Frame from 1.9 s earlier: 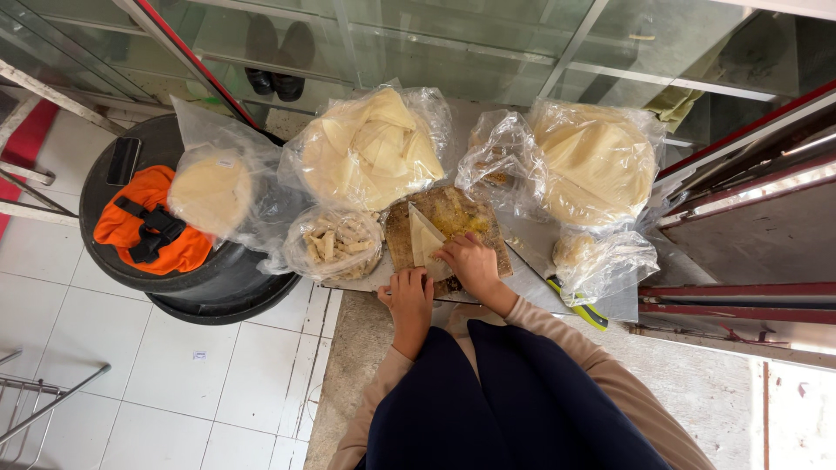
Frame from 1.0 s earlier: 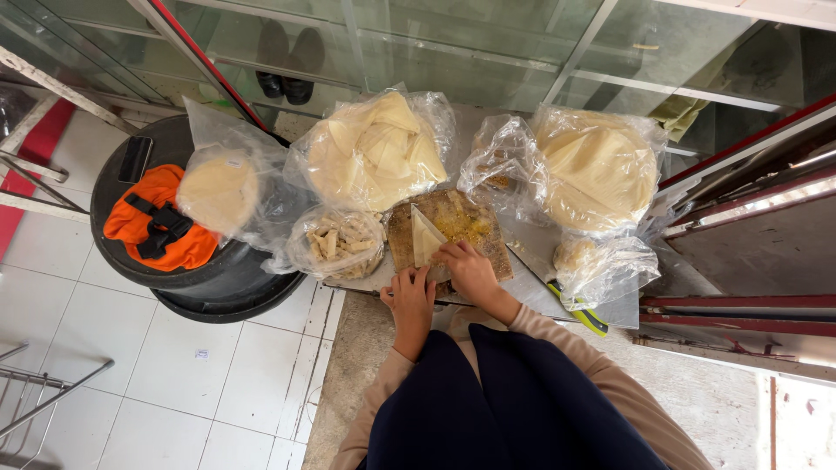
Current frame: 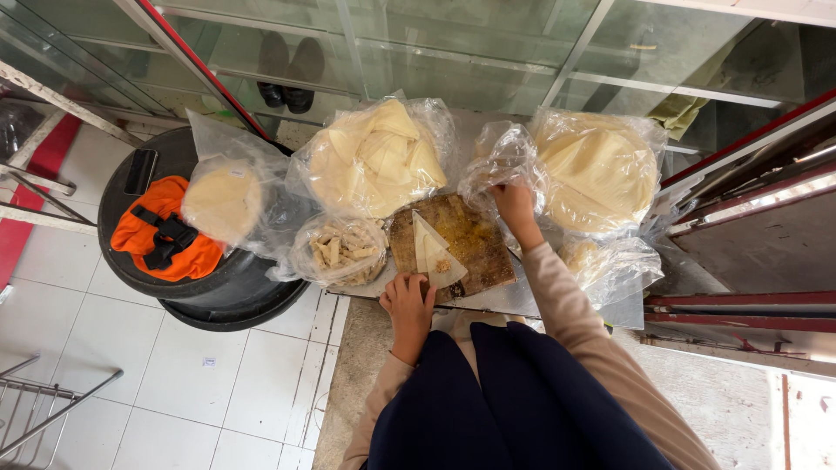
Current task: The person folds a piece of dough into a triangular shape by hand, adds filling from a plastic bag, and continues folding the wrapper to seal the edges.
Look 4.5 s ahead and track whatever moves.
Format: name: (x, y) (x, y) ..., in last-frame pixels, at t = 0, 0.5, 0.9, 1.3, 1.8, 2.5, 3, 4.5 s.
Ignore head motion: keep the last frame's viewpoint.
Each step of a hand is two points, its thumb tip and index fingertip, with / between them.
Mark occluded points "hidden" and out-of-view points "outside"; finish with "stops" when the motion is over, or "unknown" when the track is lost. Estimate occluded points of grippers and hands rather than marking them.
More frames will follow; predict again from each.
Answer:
left hand: (436, 288)/(423, 280) (437, 289)/(422, 274) (436, 285)/(424, 275) (436, 282)/(427, 276) (435, 277)/(429, 275) (446, 290)/(440, 276) (438, 277)/(436, 273) (440, 267)/(435, 268)
right hand: (492, 186)/(496, 183) (441, 264)/(441, 262) (448, 262)/(452, 259) (453, 277)/(461, 273) (454, 271)/(460, 259) (452, 280)/(450, 273) (452, 277)/(450, 270) (440, 263)/(443, 259)

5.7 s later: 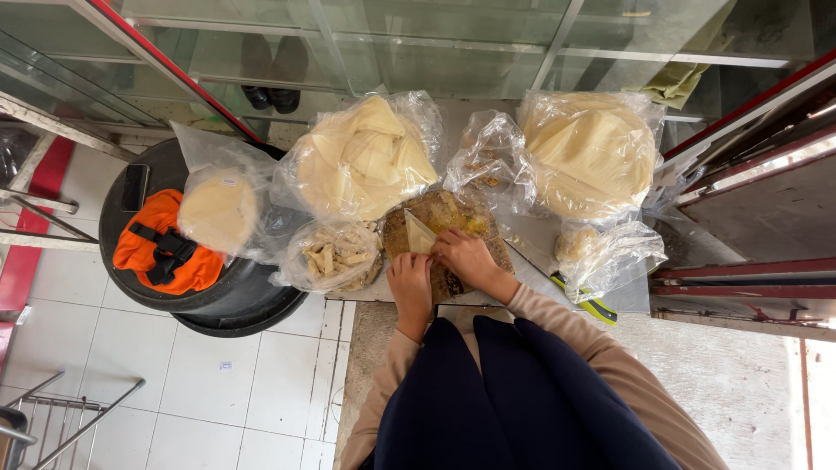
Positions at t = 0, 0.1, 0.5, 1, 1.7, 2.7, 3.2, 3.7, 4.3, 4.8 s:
triangular dough wrapper: (419, 239) (420, 237) (418, 237) (416, 235) (416, 229) (414, 226) (417, 226) (417, 225) (420, 240) (332, 272)
left hand: (431, 260)/(427, 258) (431, 260)/(428, 257) (429, 258)/(425, 256) (426, 254)/(423, 251) (423, 249)/(419, 243) (415, 243)/(413, 231) (413, 241)/(412, 229) (414, 239)/(413, 229) (413, 248)/(412, 243) (337, 277)/(336, 272)
right hand: (435, 259)/(437, 254) (435, 258)/(437, 253) (432, 255)/(434, 250) (430, 251)/(431, 245) (429, 243)/(429, 240) (422, 233)/(423, 228) (442, 251)/(420, 230) (447, 252)/(427, 229) (448, 266)/(430, 248) (448, 261)/(432, 248)

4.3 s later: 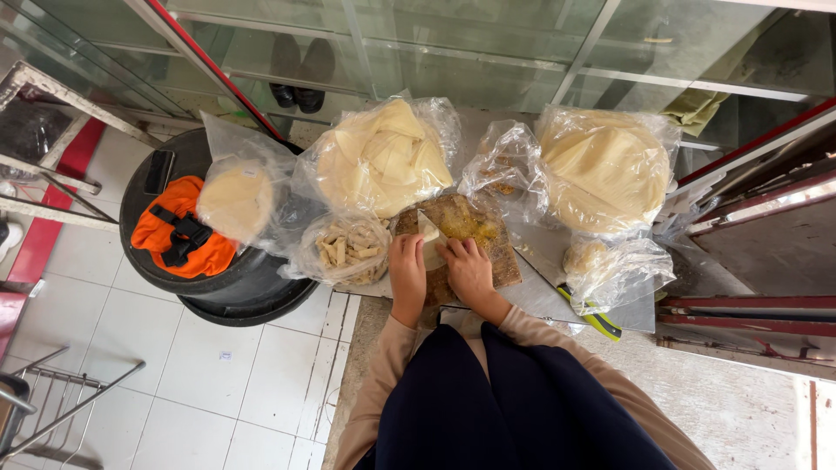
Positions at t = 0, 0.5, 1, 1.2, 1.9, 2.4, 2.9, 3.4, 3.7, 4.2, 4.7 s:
triangular dough wrapper: (428, 235) (341, 259) hidden hidden hidden hidden hidden hidden hidden hidden hidden
left hand: (421, 243)/(421, 237) (345, 264)/(345, 259) (366, 244)/(358, 218) (360, 243)/(350, 218) (426, 272)/(422, 270) (429, 275)/(425, 272) stops
right hand: (454, 264)/(437, 246) (454, 259)/(440, 245) (447, 254)/(449, 251) (465, 233)/(461, 232) (499, 180)/(486, 176) (501, 180)/(486, 170) (444, 244)/(442, 243) (438, 261)/(433, 258) (438, 262)/(444, 262) (451, 252)/(446, 249) (451, 267)/(461, 266)

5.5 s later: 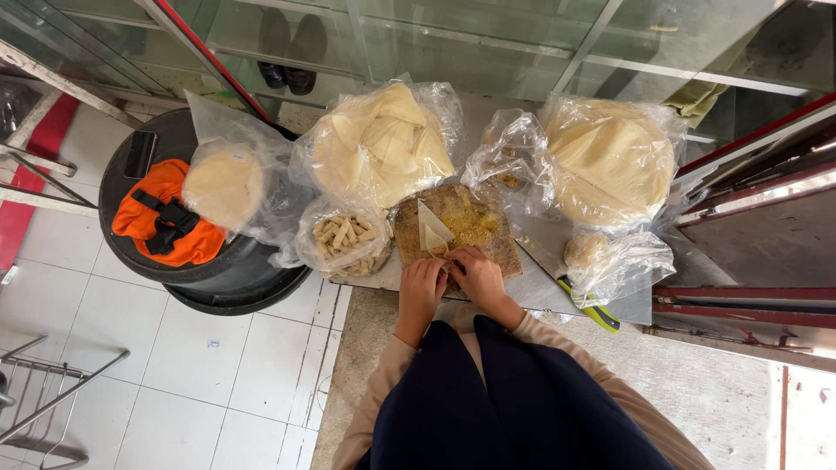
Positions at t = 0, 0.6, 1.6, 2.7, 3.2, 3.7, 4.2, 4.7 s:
left hand: (446, 275)/(443, 262) (441, 261)/(438, 258) (440, 249)/(435, 245) (442, 251)/(437, 246) (442, 248)/(441, 242) (441, 245)/(435, 243) (439, 242)/(434, 241) (438, 239)/(433, 236)
right hand: (451, 264)/(450, 255) (452, 263)/(451, 256) (445, 250)/(444, 240) (446, 245)/(446, 241) (446, 242)/(447, 238) (443, 242)/(445, 236) stops

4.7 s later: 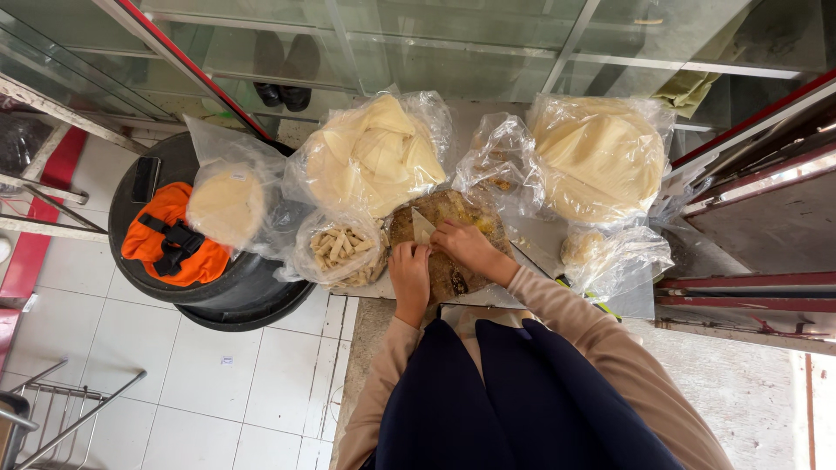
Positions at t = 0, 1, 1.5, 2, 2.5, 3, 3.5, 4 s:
triangular dough wrapper: (422, 231) (419, 223) (420, 220) (418, 219) (388, 245) (337, 245) hidden hidden
left hand: (430, 250)/(426, 247) (425, 237)/(421, 236) (423, 233)/(419, 229) (419, 231)/(417, 225) (385, 254)/(379, 248) (353, 249)/(348, 245) (420, 267)/(413, 253) (419, 255)/(413, 250)
right hand: (434, 248)/(437, 243) (430, 235)/(431, 233) (426, 230)/(427, 226) (420, 220)/(419, 209) (473, 221)/(472, 214) (494, 172)/(491, 168) (501, 179)/(490, 172) (496, 173)/(495, 166)

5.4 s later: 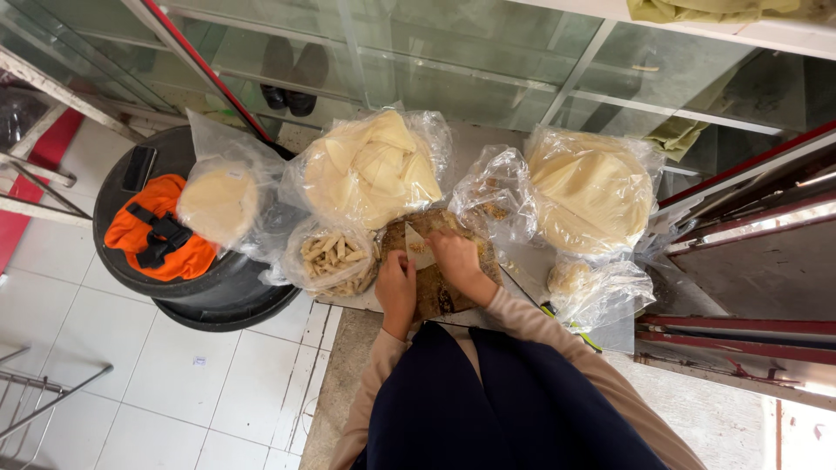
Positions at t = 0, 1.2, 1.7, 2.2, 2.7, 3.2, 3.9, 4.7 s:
left hand: (412, 261)/(405, 258) (407, 272)/(402, 270) (410, 275)/(400, 270) (414, 281)/(404, 270) (415, 281)/(404, 265) (416, 280)/(406, 263) (412, 277)/(404, 263) (411, 273)/(402, 262)
right hand: (430, 239)/(436, 240) (499, 202)/(490, 191) (433, 245)/(432, 245) (418, 259)/(423, 255) (437, 263)/(420, 248) (441, 266)/(417, 248) (431, 267)/(439, 264) (428, 272)/(424, 266)

